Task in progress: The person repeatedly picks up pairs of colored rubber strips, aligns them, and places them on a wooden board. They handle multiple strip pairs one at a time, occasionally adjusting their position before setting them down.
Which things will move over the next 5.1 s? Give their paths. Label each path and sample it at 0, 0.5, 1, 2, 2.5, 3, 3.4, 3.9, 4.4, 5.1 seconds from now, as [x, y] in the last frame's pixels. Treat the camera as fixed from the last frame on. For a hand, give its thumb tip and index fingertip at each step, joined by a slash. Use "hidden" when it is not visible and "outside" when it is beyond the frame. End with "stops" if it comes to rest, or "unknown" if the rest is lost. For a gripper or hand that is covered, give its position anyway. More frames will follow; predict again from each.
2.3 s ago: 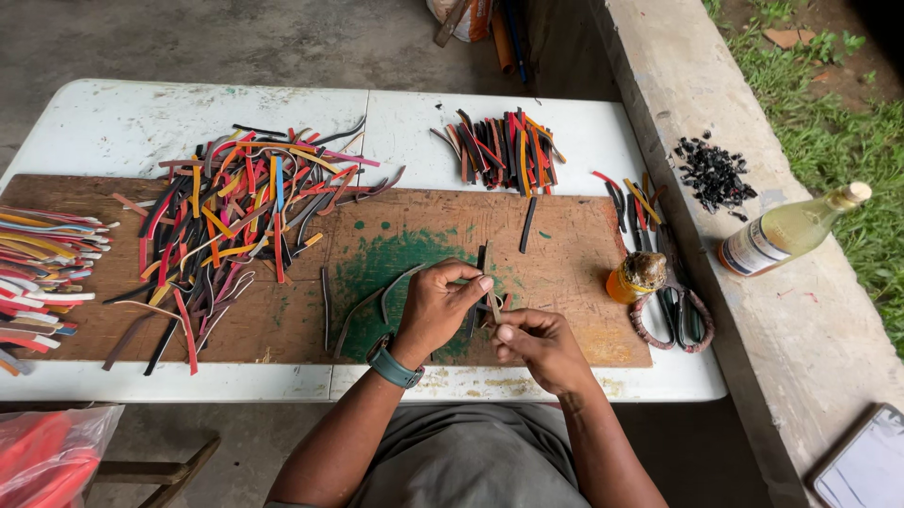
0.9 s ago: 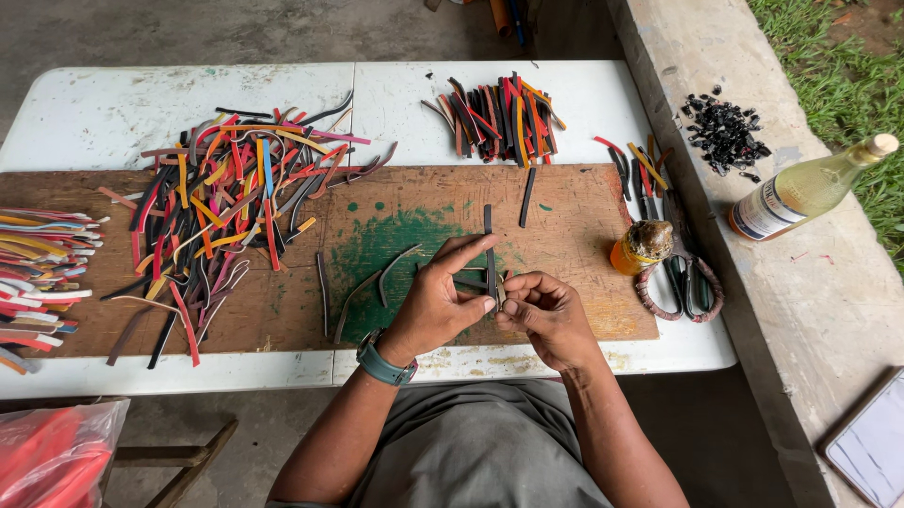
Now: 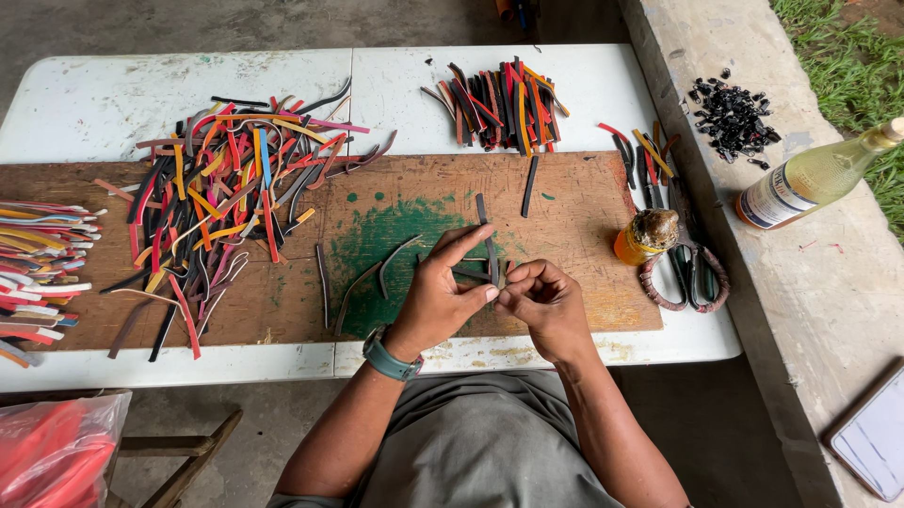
black rubber strip: [489, 243] [494, 249] [488, 248] [485, 246] [486, 256] [488, 255] [492, 270] [487, 275] [483, 282] [488, 295]
olive-tan rubber strip: [503, 278] [502, 283] [500, 266] [495, 275] [498, 261] [496, 262] [496, 272] [492, 277] [489, 285] [493, 297]
left hand: [494, 286]/[495, 222] [491, 293]/[504, 225] [480, 292]/[495, 226] [485, 278]/[492, 223] [487, 270]/[495, 236] [485, 270]/[490, 240] [488, 280]/[495, 248] [488, 264]/[485, 245] [485, 264]/[478, 238] [491, 277]/[486, 249]
right hand: [505, 291]/[510, 275] [518, 273]/[505, 260] [503, 280]/[496, 273] [499, 282]/[500, 264] [505, 272]/[504, 248] [501, 275]/[504, 251] [505, 273]/[504, 255] [503, 272]/[505, 254] [506, 271]/[510, 253] [504, 274]/[505, 270]

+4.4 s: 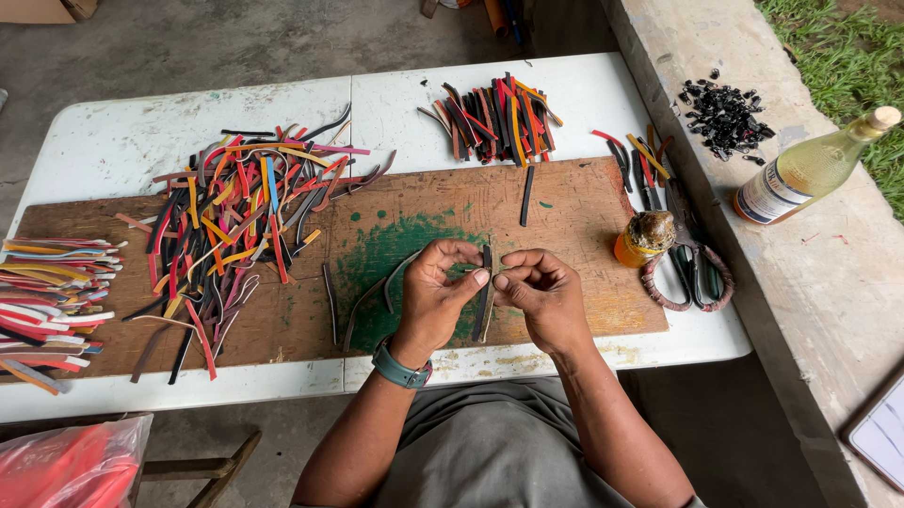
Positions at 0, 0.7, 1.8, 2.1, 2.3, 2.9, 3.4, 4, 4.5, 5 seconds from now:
black rubber strip: [484, 292] [490, 305] [485, 311] [490, 317] [491, 315] [493, 320] [495, 323] [515, 314] [517, 301] [483, 238]
olive-tan rubber strip: [490, 295] [495, 306] [490, 312] [495, 318] [496, 316] [500, 320] [501, 323] [521, 314] [523, 302] [486, 238]
left hand: [484, 274]/[476, 250] [492, 287]/[485, 260] [488, 282]/[478, 256] [490, 290]/[489, 267] [491, 282]/[492, 272] [491, 280]/[491, 273] [497, 280]/[492, 276] [513, 283]/[511, 277] [513, 284]/[511, 274] [485, 257]/[474, 235]
right hand: [507, 280]/[510, 262] [505, 284]/[506, 279] [503, 288]/[506, 284] [508, 288]/[505, 275] [509, 285]/[507, 275] [512, 278]/[509, 276] [509, 280]/[508, 276] [521, 280]/[523, 280] [525, 278]/[524, 277] [525, 281]/[523, 267]

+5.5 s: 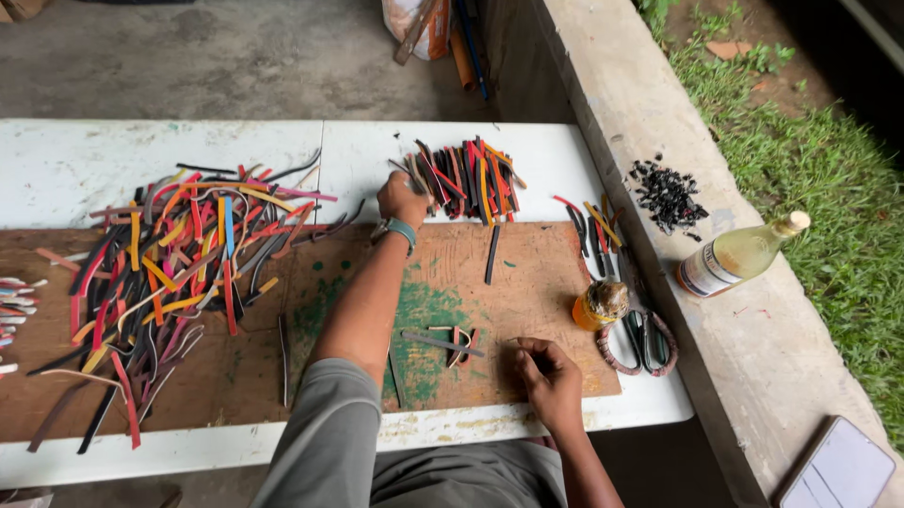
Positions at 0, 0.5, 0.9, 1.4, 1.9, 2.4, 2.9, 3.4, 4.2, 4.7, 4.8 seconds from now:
black rubber strip: [492, 254] [487, 279] [399, 350] [335, 346] [362, 379] [315, 374] [310, 374] [417, 335] [460, 294] [441, 279] [438, 284]
reddish-brown rubber strip: [459, 347] [459, 347] [459, 347] [459, 347] [459, 347] [459, 347] [459, 347] [450, 350] [477, 334] [462, 303] [476, 299]
left hand: [430, 196]/[408, 178] [319, 290]/[312, 278] [396, 348]/[393, 335] [345, 377]/[350, 356] [372, 403]/[370, 384] [327, 395]/[326, 377] [324, 395]/[321, 378] [425, 348]/[423, 338] [464, 312]/[459, 306] [442, 295]/[447, 289] [441, 298]/[444, 292]
right hand: [523, 356]/[523, 345] [491, 276]/[483, 265] [424, 342]/[422, 323] [445, 350]/[447, 345] [403, 413]/[378, 402] [389, 419]/[357, 400] [407, 413]/[389, 394] [455, 343]/[454, 329] [479, 327]/[473, 324] [483, 332]/[481, 327] [507, 312]/[506, 310]

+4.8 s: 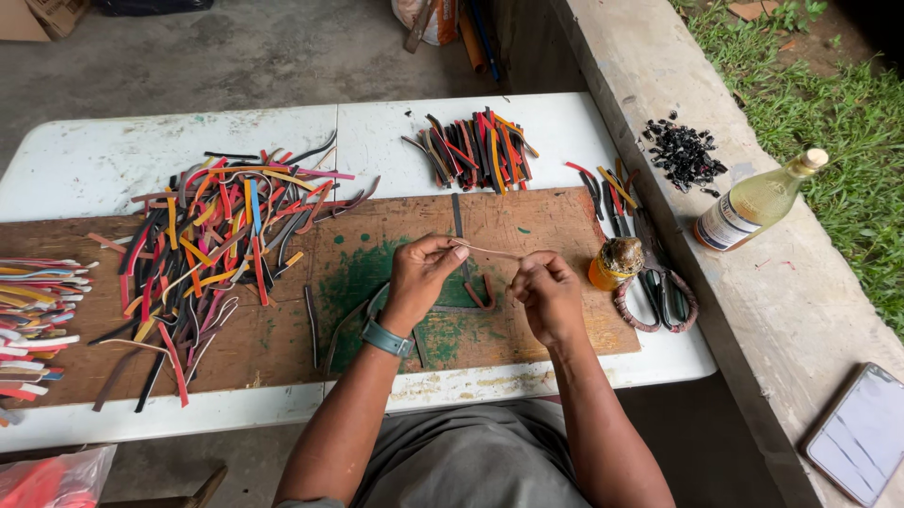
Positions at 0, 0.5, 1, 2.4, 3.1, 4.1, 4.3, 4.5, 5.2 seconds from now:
black rubber strip: [459, 233] [457, 260] [468, 279] [468, 287] [467, 290] [461, 295] [467, 305] stops
reddish-brown rubber strip: [496, 253] [490, 271] [477, 300] [485, 313] [476, 315] stops
left hand: [462, 249]/[465, 244] [465, 275]/[472, 270] [471, 295]/[473, 292] [466, 326]/[474, 299] [465, 327]/[469, 299] [460, 328]/[464, 312] [461, 331]/[465, 307] [462, 331]/[466, 304] [459, 318]/[452, 293]
right hand: [527, 261]/[526, 260] [497, 276]/[485, 270] [480, 319]/[471, 320] [484, 329]/[480, 310] [473, 332]/[477, 313] [487, 311]/[483, 301] [483, 314]/[478, 303] [484, 316]/[480, 304] [479, 314]/[478, 312]

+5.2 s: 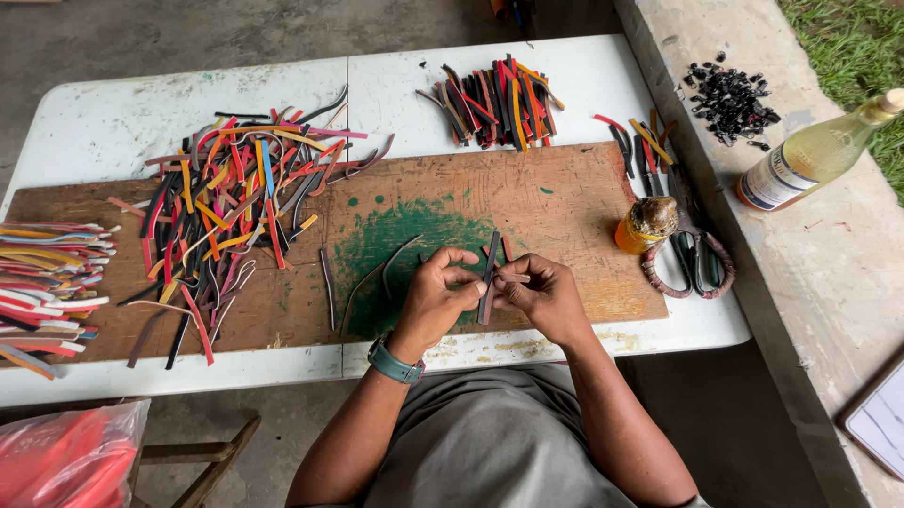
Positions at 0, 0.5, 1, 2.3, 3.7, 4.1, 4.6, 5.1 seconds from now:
black rubber strip: [489, 275] [492, 276] [487, 285] [489, 286] [483, 297] [489, 306] stops
reddish-brown rubber strip: [496, 279] [494, 284] [493, 283] [495, 285] [490, 297] [495, 306] stops
left hand: [482, 285]/[475, 259] [486, 282]/[476, 263] [484, 280]/[477, 252] [485, 279]/[476, 246] [489, 271]/[479, 246] [492, 267]/[494, 262] stops
right hand: [503, 281]/[502, 279] [497, 288]/[503, 278] [504, 276]/[498, 279] [507, 275]/[500, 272] [504, 274]/[505, 270] [515, 267]/[511, 268] [512, 268]/[506, 269] [509, 276]/[508, 270]

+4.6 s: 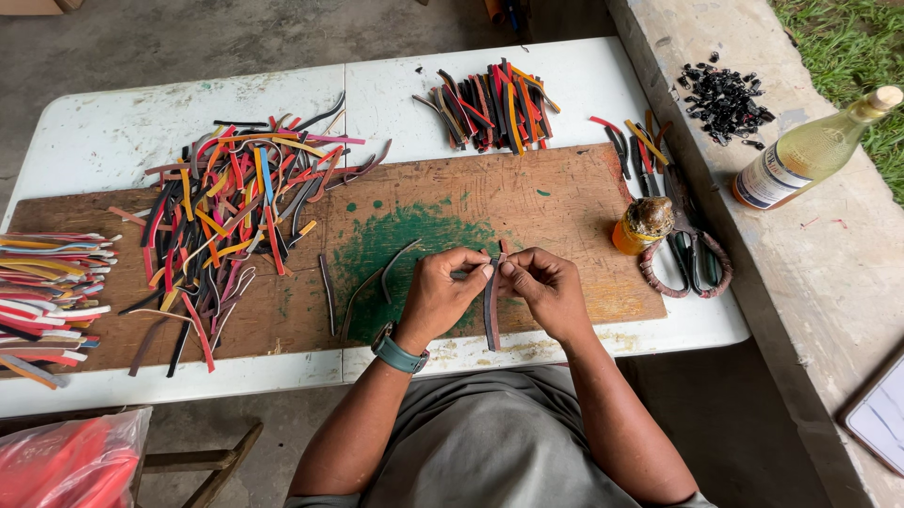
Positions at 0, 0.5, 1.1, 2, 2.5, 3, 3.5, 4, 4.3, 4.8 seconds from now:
black rubber strip: [489, 303] [488, 303] [496, 304] [493, 312] [504, 300] [504, 295] [492, 296] [513, 278] [517, 251] [464, 101]
reddish-brown rubber strip: [494, 303] [495, 303] [501, 304] [500, 312] [510, 301] [510, 296] [498, 298] [519, 279] [524, 250] [470, 100]
left hand: [490, 270]/[489, 262] [488, 269]/[488, 261] [492, 272]/[493, 271] [488, 273]/[490, 256] [494, 264]/[483, 243] [498, 268]/[485, 250] [493, 282]/[476, 259] [508, 280]/[492, 267] [516, 280]/[508, 272] [461, 120]/[456, 111]
right hand: [509, 267]/[504, 268] [506, 275]/[505, 270] [513, 266]/[510, 270] [504, 277]/[505, 273] [502, 270]/[518, 247] [508, 269]/[518, 259] [506, 290]/[523, 257] [525, 289]/[540, 263] [529, 273]/[542, 254] [547, 283]/[549, 276]

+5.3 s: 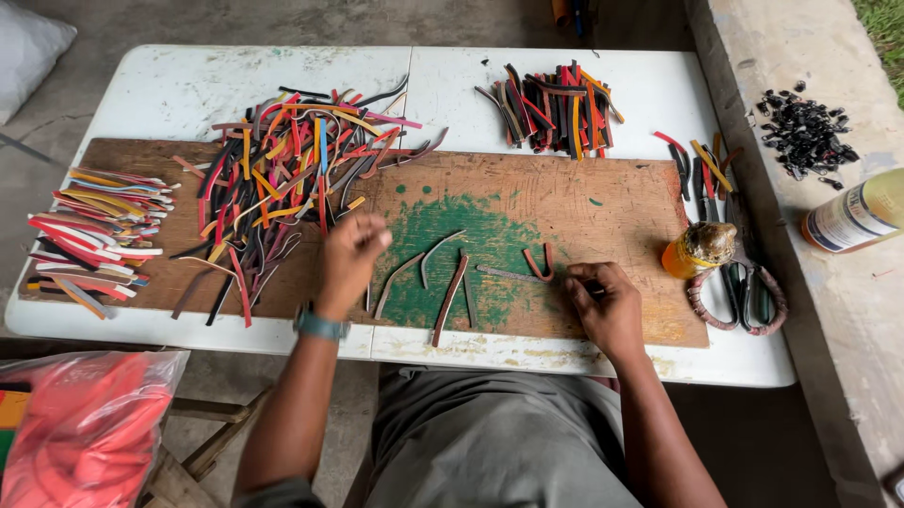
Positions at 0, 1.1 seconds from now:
left hand: [388, 237]/[381, 223] [360, 267]/[353, 255]
right hand: [570, 283]/[572, 271] [623, 272]/[646, 246]

